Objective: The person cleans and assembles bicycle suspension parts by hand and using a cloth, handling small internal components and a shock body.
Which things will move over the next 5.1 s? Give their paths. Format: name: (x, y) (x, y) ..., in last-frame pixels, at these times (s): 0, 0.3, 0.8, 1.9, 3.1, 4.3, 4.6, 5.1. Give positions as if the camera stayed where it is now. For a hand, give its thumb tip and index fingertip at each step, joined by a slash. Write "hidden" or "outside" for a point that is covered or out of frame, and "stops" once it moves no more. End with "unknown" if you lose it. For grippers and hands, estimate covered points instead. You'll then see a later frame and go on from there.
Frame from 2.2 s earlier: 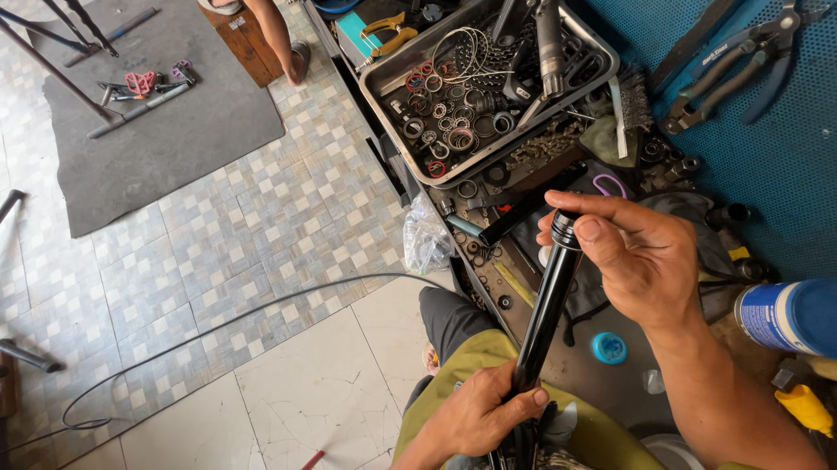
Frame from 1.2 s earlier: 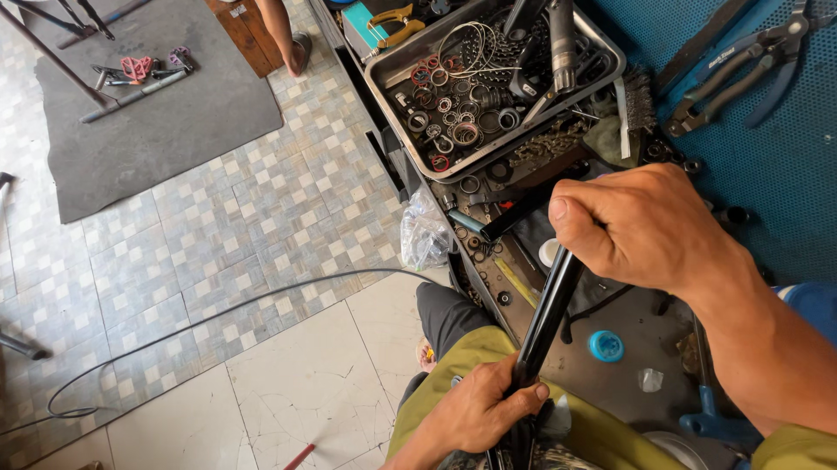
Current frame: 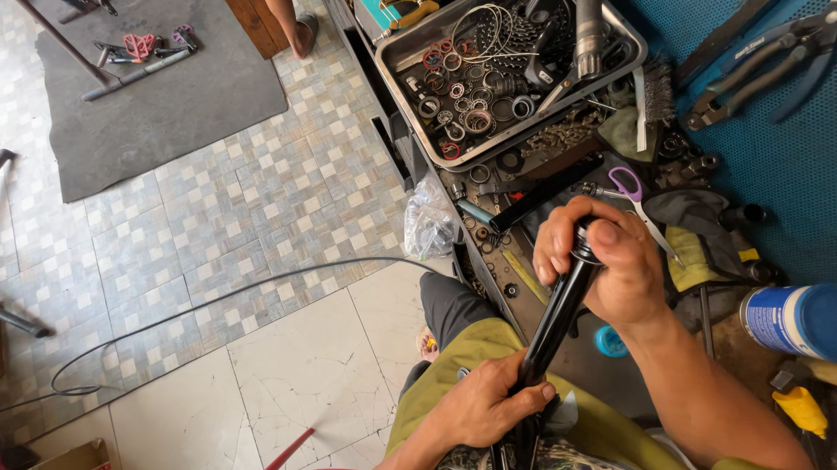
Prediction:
black dropper seatpost with saddle: (535, 366) (532, 366) (531, 361) (480, 332) (471, 340) (509, 312) (512, 314) (514, 318)
black seatpost collar: (588, 245) (583, 249) hidden (524, 323) (467, 331) hidden hidden hidden
thin dark ring: hidden hidden hidden (610, 253) (610, 253) (631, 244) (626, 295) (573, 316)
left hand: (547, 391)/(525, 391) (546, 394)/(524, 394) (543, 390)/(520, 394) (498, 337)/(479, 333) (493, 337)/(477, 304) (538, 297)/(524, 296) (541, 302)/(525, 298) (539, 318)/(532, 306)
right hand: (602, 228)/(566, 250) (606, 234)/(565, 255) (569, 222)/(564, 192) (477, 359)/(482, 331) (438, 361)/(441, 323) (627, 239)/(635, 232) (660, 285)/(655, 263) (593, 319)/(576, 298)

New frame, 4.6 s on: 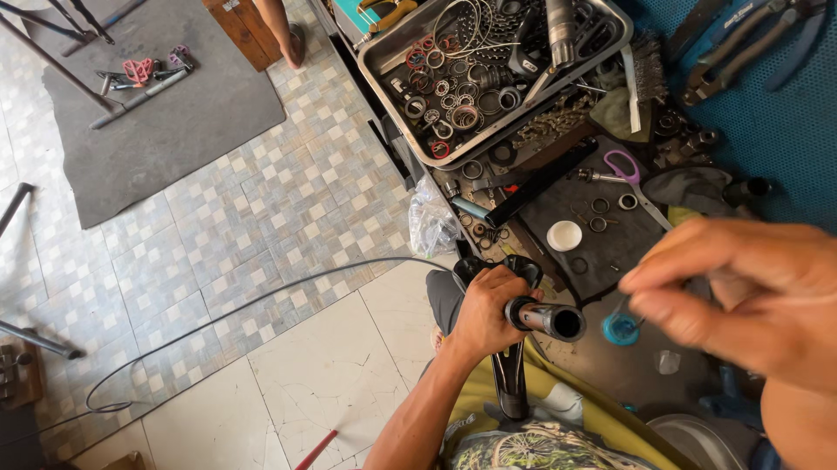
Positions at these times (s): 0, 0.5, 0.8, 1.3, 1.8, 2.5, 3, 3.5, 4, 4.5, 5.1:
black dropper seatpost with saddle: (513, 317) (516, 321) (515, 321) (518, 319) (519, 317) (525, 321) (527, 324) (523, 324) (509, 310) (462, 325) (465, 311)
thin dark ring: (623, 300) (567, 327) (560, 329) (564, 334) (574, 329) (573, 337) (570, 346) (587, 334) hidden hidden hidden
left hand: (542, 303)/(525, 300) (541, 321)/(533, 308) (539, 320)/(530, 307) (535, 327)/(536, 304) (536, 324)/(539, 301) (541, 330)/(544, 307) (545, 332)/(546, 310) (543, 333)/(539, 312) (526, 314)/(520, 294) (493, 286)/(479, 303) (487, 305)/(476, 305)
right hand: (657, 290)/(650, 267) (585, 331)/(567, 309) (578, 346)/(552, 317) (566, 366)/(549, 312) (588, 363)/(593, 304) (603, 361)/(587, 319) (581, 365)/(563, 329) (560, 341)/(557, 308) (514, 356)/(526, 261) (620, 232)/(623, 212) (623, 207)/(619, 198)

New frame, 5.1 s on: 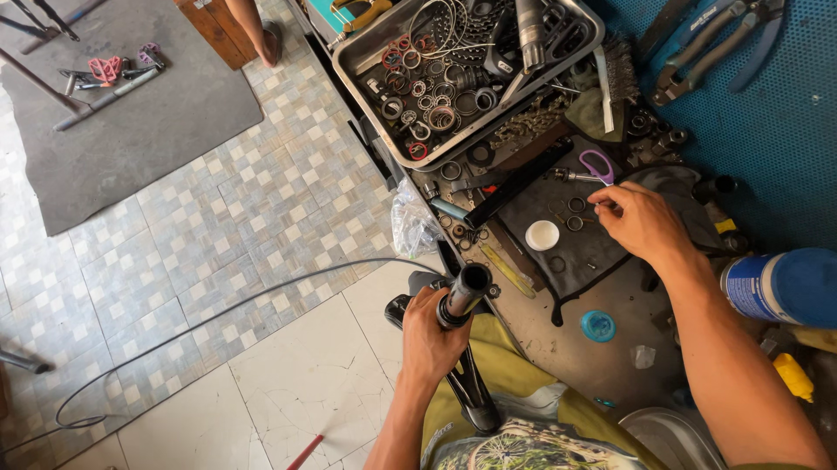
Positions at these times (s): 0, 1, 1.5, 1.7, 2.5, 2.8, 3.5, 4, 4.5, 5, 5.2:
black dropper seatpost with saddle: (449, 317) (460, 317) (458, 317) (460, 317) (459, 317) (462, 316) stops
silver bushing ring: (575, 205) (607, 174) (581, 182) (569, 201) (567, 203) (561, 201) (587, 190) (565, 268) (543, 279) stops
right hand: (599, 207)/(595, 198) (622, 186)/(613, 177) (580, 186)/(588, 168) (564, 210)/(565, 185) (560, 217)/(559, 194) (554, 213)/(554, 192) (580, 204)/(572, 186) (576, 295)/(538, 259) (565, 314)/(522, 266) (554, 322)/(517, 249) (562, 325)/(527, 259)

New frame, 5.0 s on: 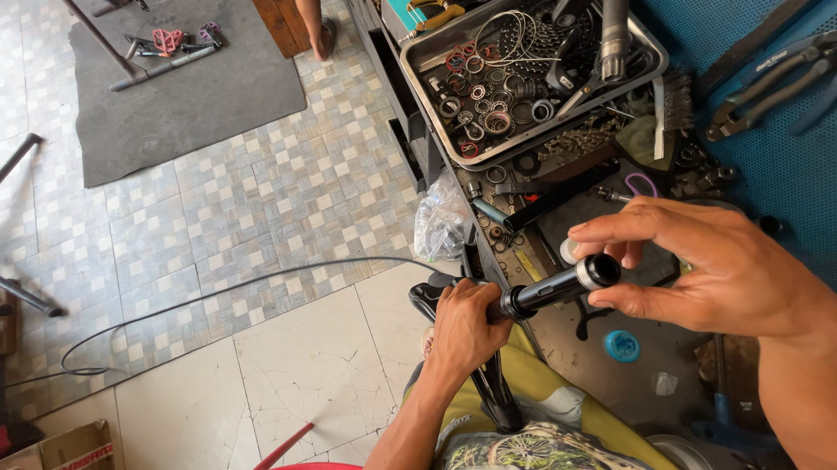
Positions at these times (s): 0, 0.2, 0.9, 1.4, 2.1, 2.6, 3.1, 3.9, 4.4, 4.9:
silver bushing ring: (587, 273) (588, 276) (595, 291) (604, 299) (524, 317) (520, 298) hidden hidden hidden hidden
left hand: (505, 316)/(493, 310) (505, 317)/(494, 311) (505, 319)/(496, 313) (506, 320)/(501, 311) (510, 325)/(509, 310) (527, 318)/(522, 302) (539, 298)/(506, 327) (531, 309)/(496, 338) (501, 312)/(474, 309) (486, 316)/(462, 307)
right hand: (600, 310)/(573, 237) (609, 313)/(583, 246) (622, 325)/(582, 269) (652, 308)/(598, 278) (543, 348)/(524, 306) (546, 320)/(532, 293) (667, 220)/(664, 185) (619, 254)/(625, 248) (620, 257)/(626, 247) (627, 253)/(634, 242)

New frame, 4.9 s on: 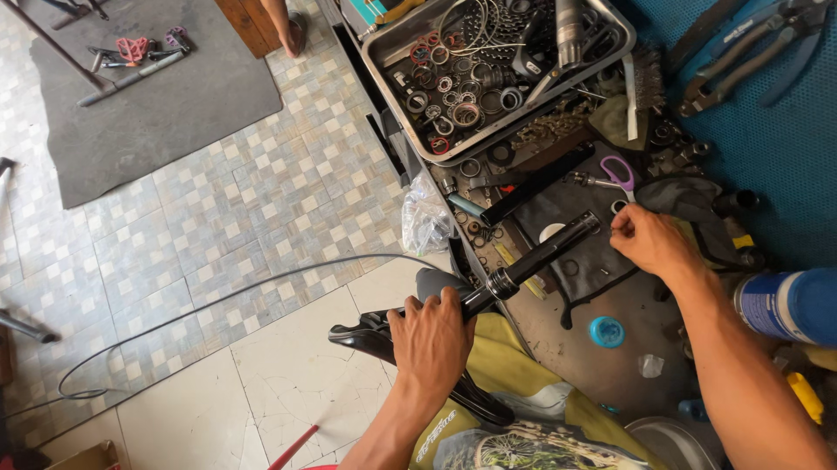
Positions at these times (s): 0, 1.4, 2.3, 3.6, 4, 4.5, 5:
black dropper seatpost with saddle: (477, 300) (476, 307) (480, 305) (484, 304) (474, 306) (486, 296) (500, 289)
small brass pin: (611, 232) (682, 248) (630, 283) (555, 261) (542, 255) hidden hidden
left hand: (471, 318)/(447, 310) (474, 321)/(449, 315) (474, 319)/(450, 315) (472, 320)/(450, 311) (473, 321)/(453, 317) (518, 319)/(498, 337) (529, 324)/(495, 336)
right hand: (613, 237)/(619, 226) (694, 258)/(685, 240) (646, 291)/(658, 279) (583, 284)/(561, 269) (580, 271)/(565, 248) (614, 221)/(613, 206) (572, 224)/(577, 220)

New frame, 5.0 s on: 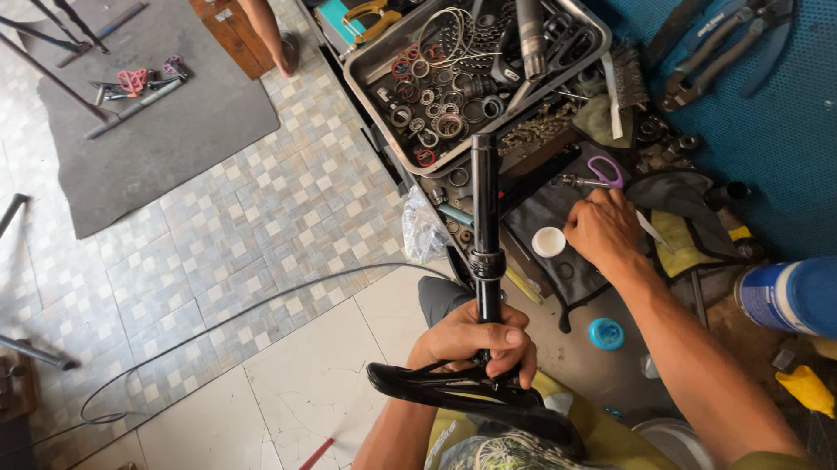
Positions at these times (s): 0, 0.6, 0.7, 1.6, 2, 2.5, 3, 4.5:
black dropper seatpost with saddle: (489, 300) (504, 301) (511, 301) (518, 312) (520, 314) (523, 323) (519, 332) (461, 333)
small brass pin: hidden (592, 189) (597, 178) (544, 218) (544, 221) (559, 238) hidden hidden
small white cap: (548, 242) (548, 242) (548, 242) (548, 242) (548, 242) (548, 242) hidden (552, 202)
left hand: (518, 335)/(487, 348) (536, 339)/(492, 344) (545, 338)/(501, 344) (554, 349)/(521, 356) (556, 352)/(517, 363) (560, 357)/(520, 368) (552, 364)/(514, 374) (487, 348)/(473, 372)
right hand: (569, 226)/(575, 221) (597, 195)/(602, 190) (606, 183)/(607, 175) (557, 222)/(551, 198) (553, 225)/(549, 206) (571, 232)/(556, 189) (573, 216)/(543, 199) (553, 227)/(567, 181)

